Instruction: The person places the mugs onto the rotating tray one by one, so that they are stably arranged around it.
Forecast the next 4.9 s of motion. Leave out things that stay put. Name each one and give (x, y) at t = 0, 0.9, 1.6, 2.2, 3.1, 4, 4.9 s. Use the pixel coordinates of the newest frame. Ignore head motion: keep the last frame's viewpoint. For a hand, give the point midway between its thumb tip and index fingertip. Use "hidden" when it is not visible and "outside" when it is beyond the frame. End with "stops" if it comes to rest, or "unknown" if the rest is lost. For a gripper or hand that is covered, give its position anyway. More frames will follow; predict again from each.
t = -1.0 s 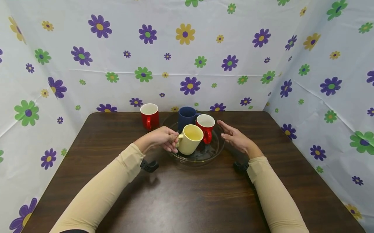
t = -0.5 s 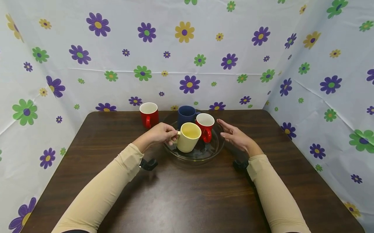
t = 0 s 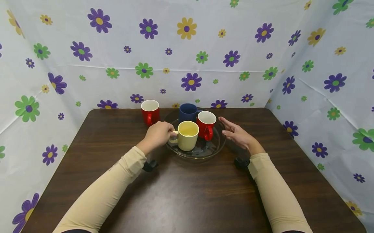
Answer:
yellow mug: (188, 135) (191, 136) (197, 138) stops
left hand: (175, 135) (177, 137) (184, 139) (187, 139) (183, 134) (148, 117) (149, 117)

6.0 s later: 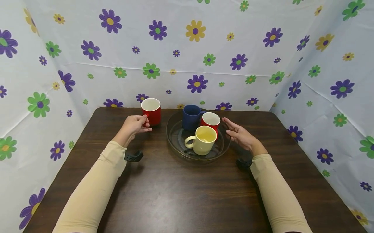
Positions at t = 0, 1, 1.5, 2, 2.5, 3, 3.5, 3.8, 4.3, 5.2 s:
yellow mug: (205, 140) (206, 139) (207, 139) (207, 139) (207, 139) (208, 138) (209, 138) (210, 137) (211, 136) (212, 135)
red mug with white interior: (151, 111) (157, 112) (157, 111) (156, 112) (158, 113) (160, 114) (163, 115) (165, 117) (169, 120) (178, 123)
dark blue mug: (192, 117) (189, 117) (188, 117) (188, 117) (188, 117) (186, 118) (185, 119) (185, 120) (185, 120) (181, 117)
red mug with white interior: (210, 122) (208, 121) (208, 120) (208, 120) (208, 120) (207, 120) (206, 120) (205, 120) (204, 119) (202, 119)
left hand: (147, 119) (149, 122) (149, 122) (147, 123) (148, 124) (150, 125) (152, 126) (153, 128) (157, 131) (163, 132)
right hand: (225, 125) (224, 121) (226, 120) (230, 128) (228, 134) (228, 132) (228, 130) (228, 128) (226, 125) (224, 122)

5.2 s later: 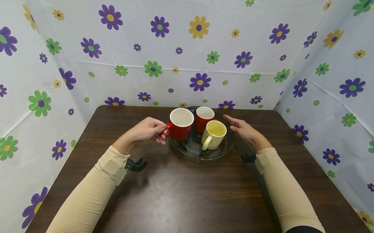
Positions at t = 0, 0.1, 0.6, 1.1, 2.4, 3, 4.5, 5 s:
red mug with white interior: (181, 124) (182, 125) (186, 128) (191, 134) (191, 135) (193, 135) (197, 136) (200, 136)
dark blue mug: (184, 117) (184, 116) (182, 115) (183, 119) (181, 121) (181, 122) stops
left hand: (165, 132) (166, 134) (170, 136) (175, 139) (175, 142) (177, 141) (180, 143) (184, 142)
right hand: (228, 121) (227, 121) (227, 121) (228, 122) (225, 117) (230, 117) (231, 129) unknown

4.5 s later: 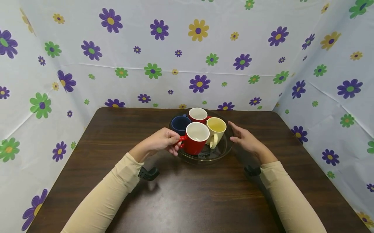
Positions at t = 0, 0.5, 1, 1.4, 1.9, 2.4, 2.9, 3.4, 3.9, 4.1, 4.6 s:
red mug with white interior: (196, 138) (200, 139) (202, 140) (203, 141) (202, 142) (203, 142) (200, 142) (202, 143) stops
left hand: (180, 145) (184, 144) (188, 145) (190, 146) (189, 146) (188, 144) (184, 143) (186, 142) (188, 143) (188, 143) (184, 134)

